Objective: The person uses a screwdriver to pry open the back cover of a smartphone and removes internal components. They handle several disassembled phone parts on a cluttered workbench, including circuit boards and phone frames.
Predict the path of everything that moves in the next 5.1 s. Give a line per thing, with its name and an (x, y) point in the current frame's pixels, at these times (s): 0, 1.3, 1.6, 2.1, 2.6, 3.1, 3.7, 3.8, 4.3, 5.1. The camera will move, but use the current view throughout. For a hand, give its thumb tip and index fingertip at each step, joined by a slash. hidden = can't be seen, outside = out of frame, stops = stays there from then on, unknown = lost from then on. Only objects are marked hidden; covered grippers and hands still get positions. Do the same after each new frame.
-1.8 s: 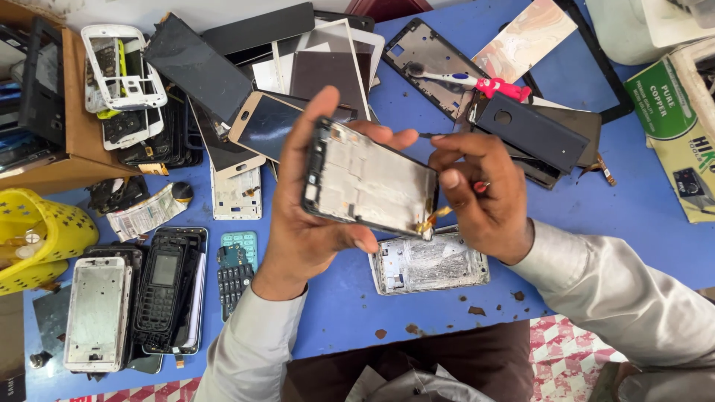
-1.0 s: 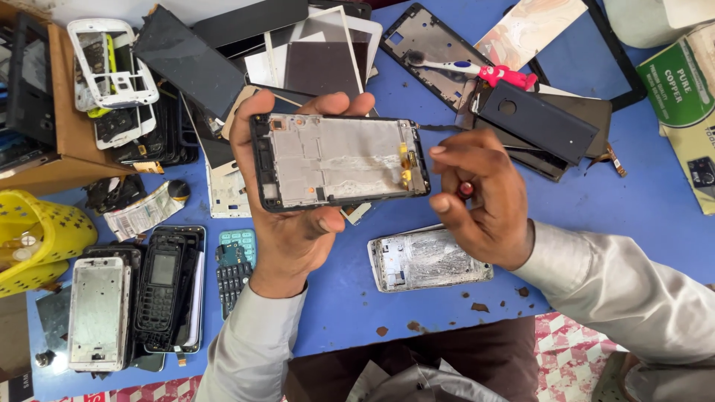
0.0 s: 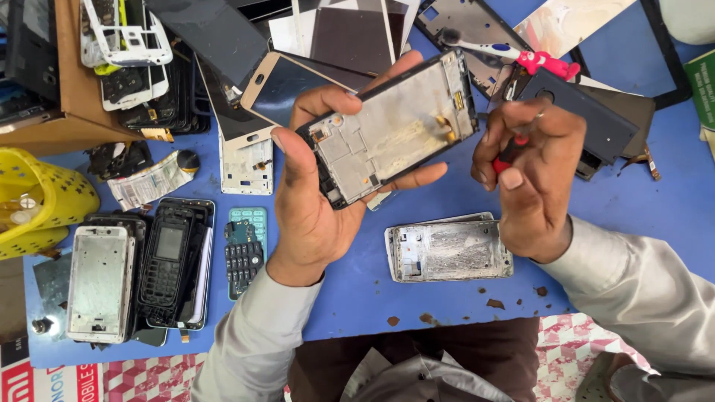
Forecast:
black-edged smartphone display assembly with metal back: (388, 130) (388, 115) (388, 115) (374, 111) (358, 111) (351, 111) (358, 122) (357, 121) (337, 118) (350, 120)
red and black screwdriver: (512, 152) (397, 215) (396, 213) (398, 208) (400, 204) (397, 208) (402, 216) (402, 216) (400, 215) (403, 223)
left hand: (277, 134)/(355, 118) (296, 183)/(363, 141) (283, 169)/(350, 158) (299, 168)/(342, 120) (284, 197)/(346, 124) (256, 219)/(342, 143) (311, 254)/(378, 155) (321, 235)/(381, 152) (357, 203)/(307, 88) (379, 193)/(337, 75)
right hand: (498, 167)/(519, 118) (431, 221)/(405, 211) (436, 222)/(405, 208) (441, 218)/(408, 202) (446, 216)/(412, 199) (440, 218)/(410, 202) (432, 222)/(416, 203) (432, 222)/(415, 203) (431, 222)/(411, 202) (435, 225)/(417, 209)

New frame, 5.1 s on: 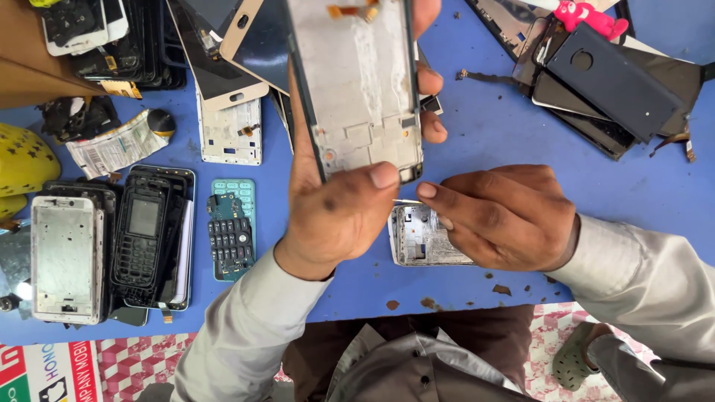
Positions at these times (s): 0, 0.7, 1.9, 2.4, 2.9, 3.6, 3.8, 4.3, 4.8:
black-edged smartphone display assembly with metal back: (357, 76) (343, 114) (310, 70) (304, 63) (297, 87) (291, 107) (284, 107) (312, 110) (253, 103)
red and black screwdriver: (411, 202) (422, 200) (415, 174) (413, 172) (409, 176) (412, 175) (410, 173) (406, 176) (446, 153)
left hand: (391, 172)/(342, 16) (414, 227)/(416, 94) (252, 156)/(360, 56) (286, 179)/(367, 56) (248, 132)/(339, 51) (220, 128)/(332, 81) (230, 149)/(338, 71) (282, 221)/(368, 60) (212, 195)/(314, 46)
right hand: (446, 205)/(429, 188) (450, 204)/(444, 185) (454, 183)/(438, 163) (455, 181)/(434, 163) (451, 186)/(429, 164) (456, 184)/(432, 164) (453, 183)/(428, 163) (448, 190)/(424, 166) (470, 162)/(467, 146)

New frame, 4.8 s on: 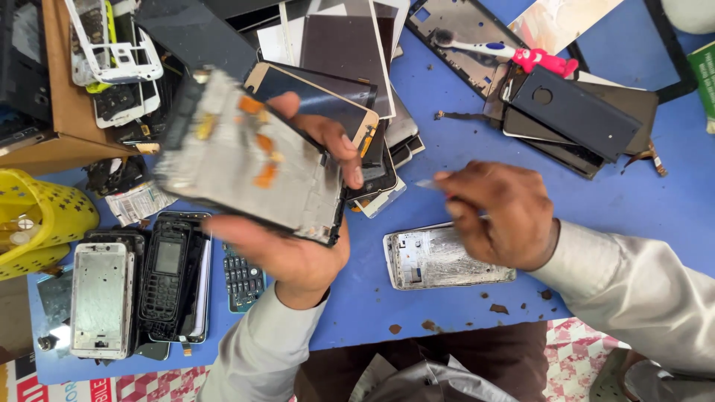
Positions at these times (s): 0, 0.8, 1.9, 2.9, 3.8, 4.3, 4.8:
black-edged smartphone display assembly with metal back: (255, 159) (461, 157) outside outside (589, 8) (591, 8) (595, 15)
red and black screwdriver: (427, 184) (545, 106) (698, 230) outside (653, 19) (645, 31) (693, 287)
left hand: (223, 232)/(304, 109) (473, 216)/(418, 127) (508, 253)/(471, 251) (488, 240)/(456, 238) (474, 236)/(440, 238) (474, 232)/(439, 236) (374, 319)/(371, 306)
right hand: (450, 190)/(445, 177) (503, 109)/(488, 108) outside outside outside (647, 22)/(659, 9) outside/(714, 236)

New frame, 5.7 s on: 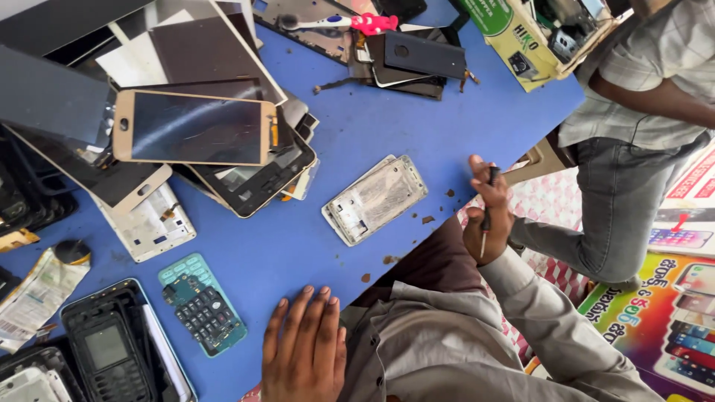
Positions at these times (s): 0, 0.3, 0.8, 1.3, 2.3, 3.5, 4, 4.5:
red and black screwdriver: (488, 210) (499, 192) (473, 156) (441, 171) (474, 138) (475, 124) stops
black phone keypad: (208, 317) (208, 317) (208, 317) (208, 317) (208, 317) (204, 305) (203, 298) (205, 287)
left hand: (338, 326)/(329, 299) (325, 287)/(316, 275) (293, 291)/(286, 287) (300, 291)/(289, 285) (312, 269)/(299, 275) (246, 296)/(182, 307) (222, 308)/(155, 306) (231, 296)/(161, 297)
right hand: (472, 204)/(475, 177) (484, 184)/(484, 163) (451, 155)/(451, 144) (426, 174)/(412, 155) (451, 131)/(444, 131) (463, 109)/(457, 98) (464, 110)/(451, 101) (459, 103)/(450, 92)

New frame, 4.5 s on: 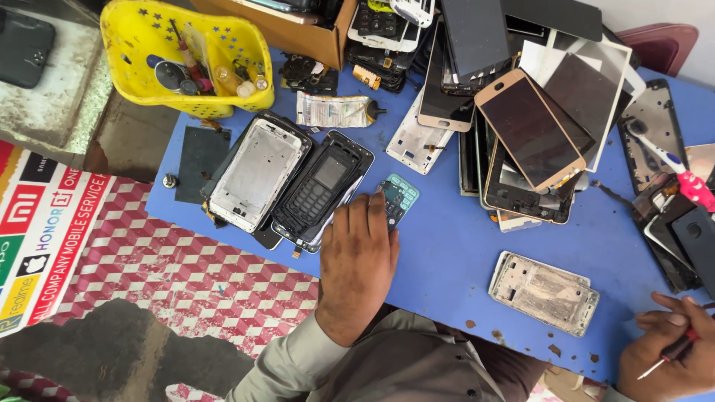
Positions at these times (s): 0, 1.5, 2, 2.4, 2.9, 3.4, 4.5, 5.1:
red and black screwdriver: (677, 347) (693, 345) (681, 353) (687, 352) (687, 353) (687, 351) (703, 368) (713, 369)
black phone keypad: (393, 212) hidden hidden (394, 219) (393, 222) (388, 221) (380, 223) (387, 220)
left hand: (395, 234)/(378, 191) (399, 226)/(382, 194) (401, 231)/(382, 198) (400, 231)/(384, 201) (399, 232)/(387, 202) (398, 228)/(387, 198) (384, 233)/(368, 209) (392, 232)/(379, 196)
right hand: (682, 321)/(683, 306) (706, 312)/(705, 293) (699, 307)/(689, 296) (695, 313)/(685, 302) (694, 317)/(685, 307) (684, 322)/(680, 310) (697, 342)/(687, 325) (703, 340)/(693, 323)

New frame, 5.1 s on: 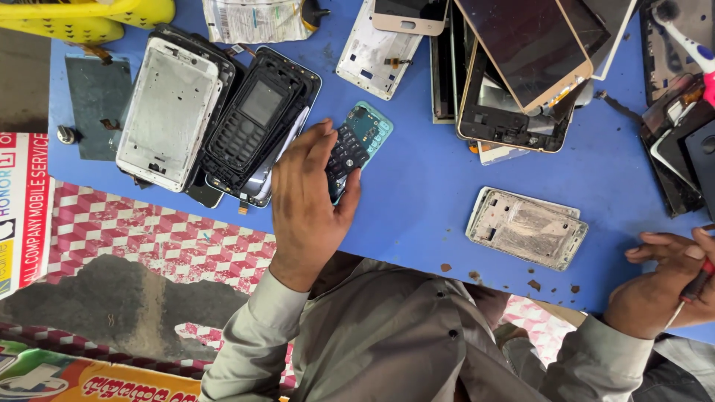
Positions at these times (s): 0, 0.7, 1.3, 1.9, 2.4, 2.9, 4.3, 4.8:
red and black screwdriver: (695, 286) (697, 283) (696, 280) (698, 273) (697, 269) (696, 267) (712, 271) (711, 270)
black phone keypad: (346, 156) (355, 161) (360, 157) (356, 151) (356, 147) (364, 159) (385, 188) (382, 169)
small blue-green circuit board: (362, 126) (362, 126) (362, 126) (362, 126) (362, 126) (362, 126) (385, 156) (389, 141)
left hand: (353, 170)/(330, 128) (357, 170)/(343, 144) (359, 169)/(350, 142) (366, 164)/(341, 127) (367, 160)/(335, 117) (365, 177)/(347, 121) (363, 189)/(368, 179) (366, 175)/(369, 161)
right hand: (690, 259)/(683, 241) (693, 257)/(685, 239) (693, 256)/(688, 240) (696, 246)/(687, 236) (697, 242)/(690, 231) (697, 240)/(687, 228) (708, 246)/(699, 234) (707, 245)/(697, 236)

